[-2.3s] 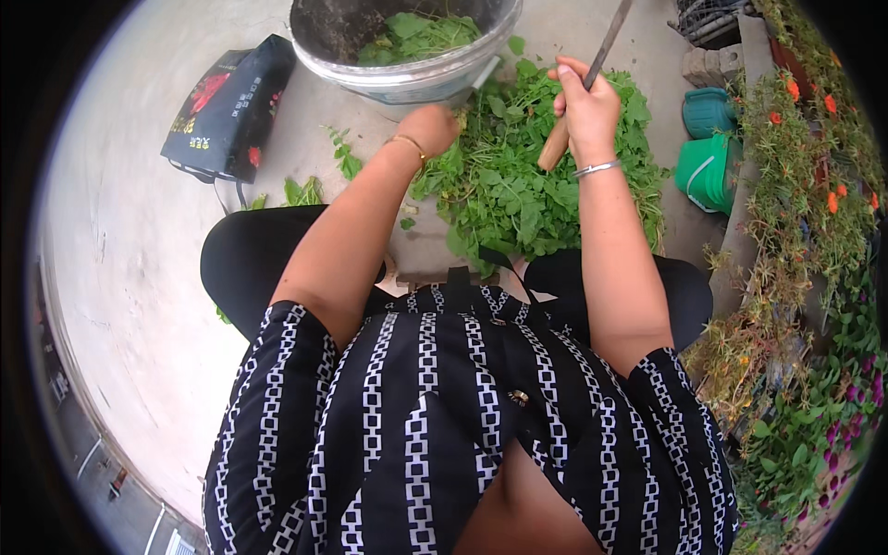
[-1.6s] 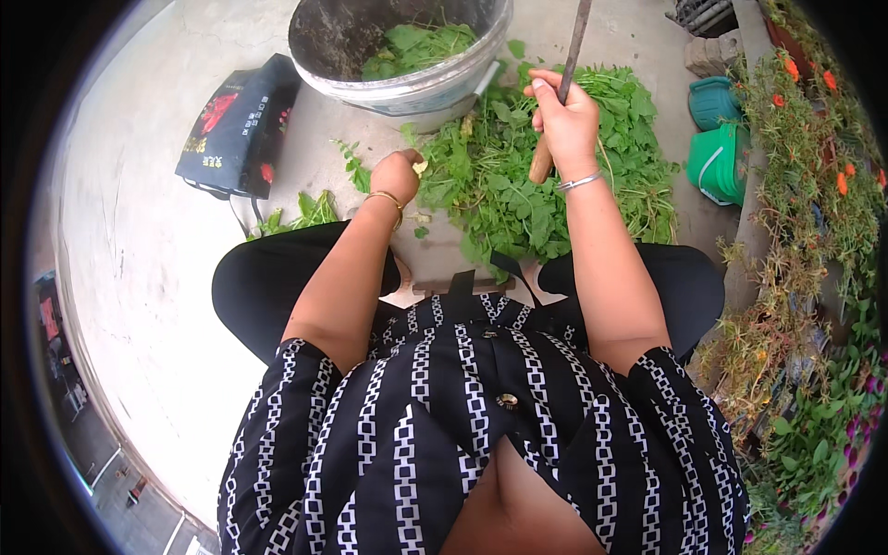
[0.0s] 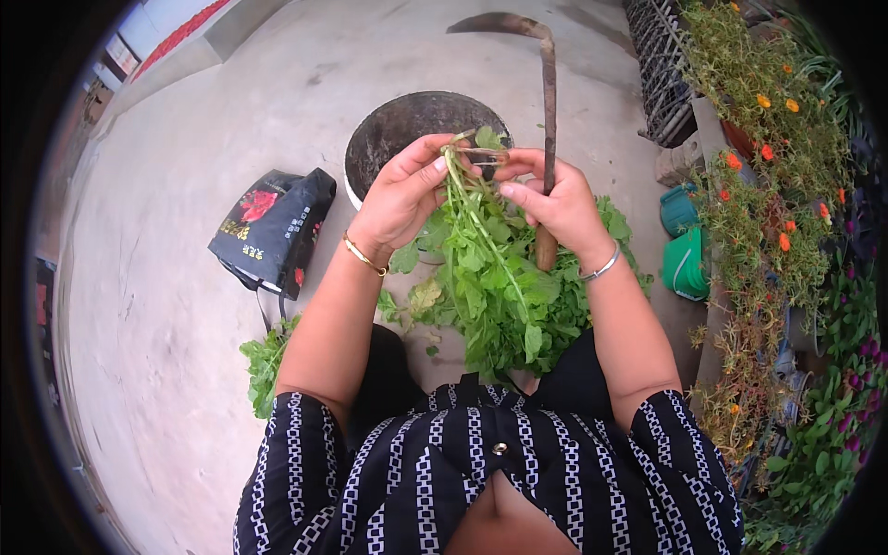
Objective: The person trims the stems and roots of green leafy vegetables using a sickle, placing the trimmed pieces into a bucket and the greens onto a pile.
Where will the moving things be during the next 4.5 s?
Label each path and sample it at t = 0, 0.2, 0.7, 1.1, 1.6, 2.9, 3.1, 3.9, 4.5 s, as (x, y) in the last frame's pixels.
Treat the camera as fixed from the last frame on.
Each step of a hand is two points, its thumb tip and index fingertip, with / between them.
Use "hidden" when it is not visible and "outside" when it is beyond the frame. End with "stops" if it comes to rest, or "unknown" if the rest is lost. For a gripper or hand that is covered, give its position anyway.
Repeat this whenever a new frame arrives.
sickle with wooden handle: (549, 118) (519, 120) (559, 118) (548, 111) (488, 192) (462, 180) (469, 177) (482, 141) (496, 104)
bunch of long leafy greens: (488, 264) (490, 246) (501, 241) (458, 239) (402, 235) (396, 255) (391, 257) (375, 254) (406, 255)
left hand: (444, 161)/(464, 141) (439, 151)/(457, 135) (478, 165)/(487, 161) (443, 146)/(454, 145) (400, 142)/(424, 147) (401, 152)/(422, 166) (407, 152)/(428, 172) (397, 144)/(414, 166) (423, 174)/(427, 180)
right hand: (506, 186)/(503, 163) (495, 187)/(496, 173) (513, 166)/(517, 159) (541, 150)/(543, 158) (518, 197)/(532, 195) (501, 198)/(515, 200) (502, 199)/(516, 201) (505, 180)/(517, 188) (467, 148)/(473, 140)

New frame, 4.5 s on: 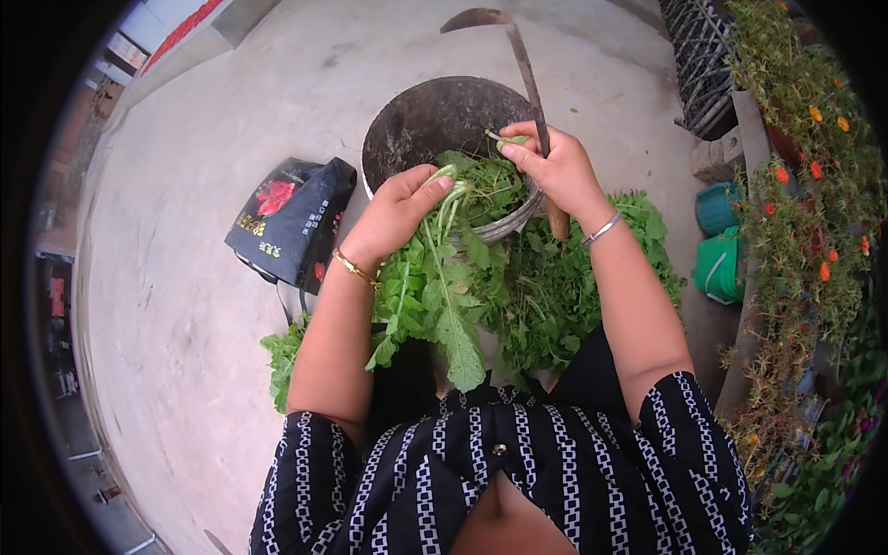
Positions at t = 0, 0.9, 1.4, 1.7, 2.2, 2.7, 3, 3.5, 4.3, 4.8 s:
sickle with wooden handle: (534, 100) (636, 33) (471, 72) (513, 8) (428, 73) (611, 89) (579, 112) (564, 99) (230, 325) (497, 212)
bunch of long leafy greens: (433, 275) (526, 117) (415, 181) (409, 174) (420, 213) (417, 172) (460, 133) (424, 147) (306, 384) (291, 347)
left hand: (450, 183)/(455, 187) (298, 137)/(292, 133) (430, 140)/(408, 125) (370, 121)/(354, 107) (367, 114)/(389, 95) (392, 82)/(388, 68) (456, 73)/(452, 63) (383, 91)/(385, 78) (299, 366)/(281, 345) (367, 242)/(372, 214)
right hand: (502, 152)/(508, 141) (558, 62)/(561, 53) (426, 115)/(432, 117) (458, 46)/(460, 51) (416, 128)/(421, 127) (556, 133)/(544, 125) (546, 132)/(527, 124) (529, 135)/(510, 127) (229, 334)/(226, 332) (448, 166)/(432, 154)

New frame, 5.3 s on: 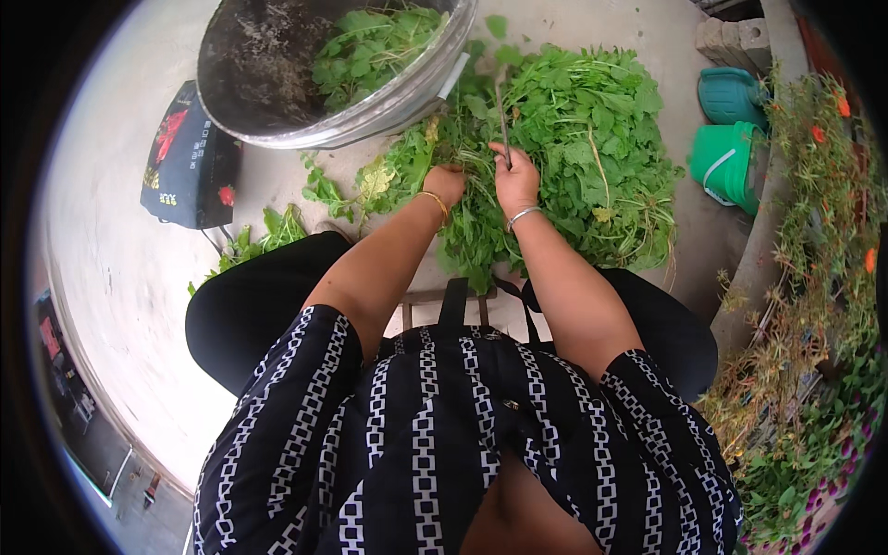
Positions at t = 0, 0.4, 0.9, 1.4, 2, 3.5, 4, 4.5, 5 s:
sickle with wooden handle: (505, 139) (509, 142) (694, 143) hidden hidden outside outside outside outside
bunch of pale-stemmed leafy greens: (475, 201) (478, 202) (508, 245) (267, 171) (323, 188) (295, 47) (285, 48) (276, 55) (295, 56)
left hand: (469, 175)/(467, 170) (481, 172)/(479, 166) (522, 182)/(521, 145) (180, 55)/(216, 32) (265, 16)/outside outside outside outside outside
right hand: (500, 157)/(493, 145) (495, 167)/(487, 165) (608, 180)/(593, 151) (769, 100)/(732, 51) outside outside outside outside outside

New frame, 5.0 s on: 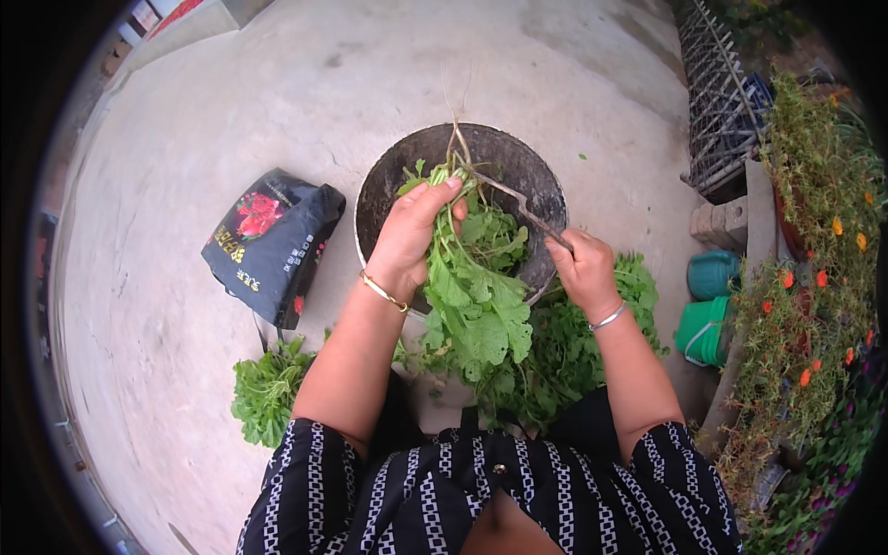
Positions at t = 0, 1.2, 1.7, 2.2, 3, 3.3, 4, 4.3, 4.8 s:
sickle with wooden handle: (527, 214) (536, 230) (559, 194) (577, 169) (546, 176) (507, 177) (588, 161) (644, 152) (539, 184)
bunch of pale-stemmed leafy greens: (469, 277) (438, 305) (447, 298) (467, 293) (461, 310) (458, 311) (467, 273) (437, 258) (482, 319)
left hand: (456, 181)/(455, 205) (449, 191)/(460, 233) (465, 199)/(473, 241) (503, 251)/(509, 231) (477, 235)/(484, 249) (487, 247)/(489, 261) (445, 201)/(456, 205) (406, 192)/(430, 184) (518, 273)/(514, 218)
right hand: (546, 242)/(563, 251) (547, 255)/(564, 261) (550, 234)/(556, 246) (539, 212)/(532, 214) (501, 240)/(497, 217) (503, 239)/(500, 232) (541, 207)/(539, 209) (587, 187)/(586, 179) (507, 243)/(511, 230)

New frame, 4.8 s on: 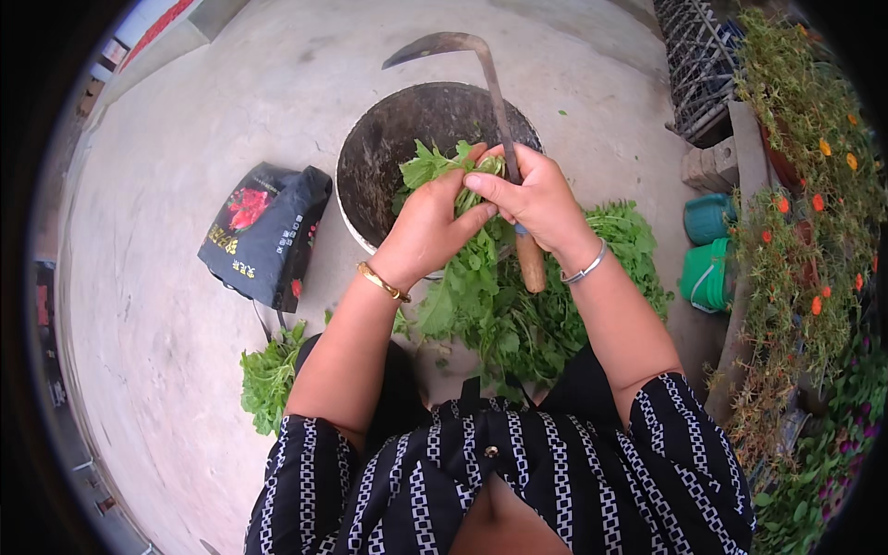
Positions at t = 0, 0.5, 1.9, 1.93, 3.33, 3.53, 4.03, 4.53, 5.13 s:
sickle with wooden handle: (499, 117) (538, 127) (623, 106) (633, 107) (547, 103) (544, 113) (535, 113) (535, 117) (494, 125)
bunch of pale-stemmed leafy greens: (462, 257) (478, 279) (480, 243) (479, 236) (448, 182) (436, 208) (413, 205) (449, 231) (462, 242)
left hand: (493, 206)/(482, 155) (472, 202)/(458, 143) (396, 185)/(403, 159) (379, 180)/(387, 154) (388, 172)/(382, 155) (391, 180)/(389, 164) (382, 164)/(381, 154) (409, 173)/(410, 166) (446, 199)/(443, 178)
right hand: (475, 176)/(480, 166) (515, 189)/(509, 181) (575, 150)/(559, 130) (587, 145)/(572, 127) (513, 153)/(510, 134) (507, 157)/(498, 148) (503, 172)/(493, 161) (493, 182)/(485, 161) (476, 191)/(471, 177)

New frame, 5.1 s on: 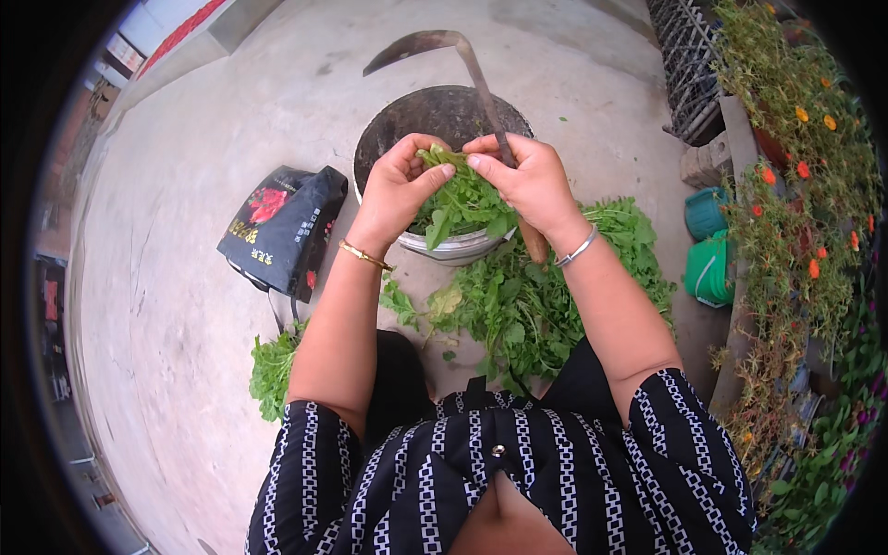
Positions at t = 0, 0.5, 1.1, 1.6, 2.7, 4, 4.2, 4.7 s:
sickle with wooden handle: (488, 108) (480, 98) (186, 350) (196, 298) (618, 227) (494, 169) (492, 176) (478, 165)
bunch of pale-stemmed leafy greens: (461, 194) (445, 192) (192, 428) (301, 378) (260, 392) stops
small bunch of leafy greens: hidden hidden hidden hidden (476, 319) (400, 257) (408, 258) (417, 247)
left hand: (450, 169)/(447, 153) (449, 163)/(434, 126) (200, 373)/(187, 358) (328, 374)/(303, 353) (488, 341)/(487, 348) (403, 162)/(426, 172) (407, 160)/(430, 171) (401, 155)/(424, 161)
right hand: (474, 162)/(471, 153) (452, 162)/(455, 143) (181, 372)/(180, 365) (192, 318)/(191, 309) (593, 230)/(578, 220) (519, 202)/(532, 204) (521, 207)/(534, 207) (514, 203)/(530, 206)

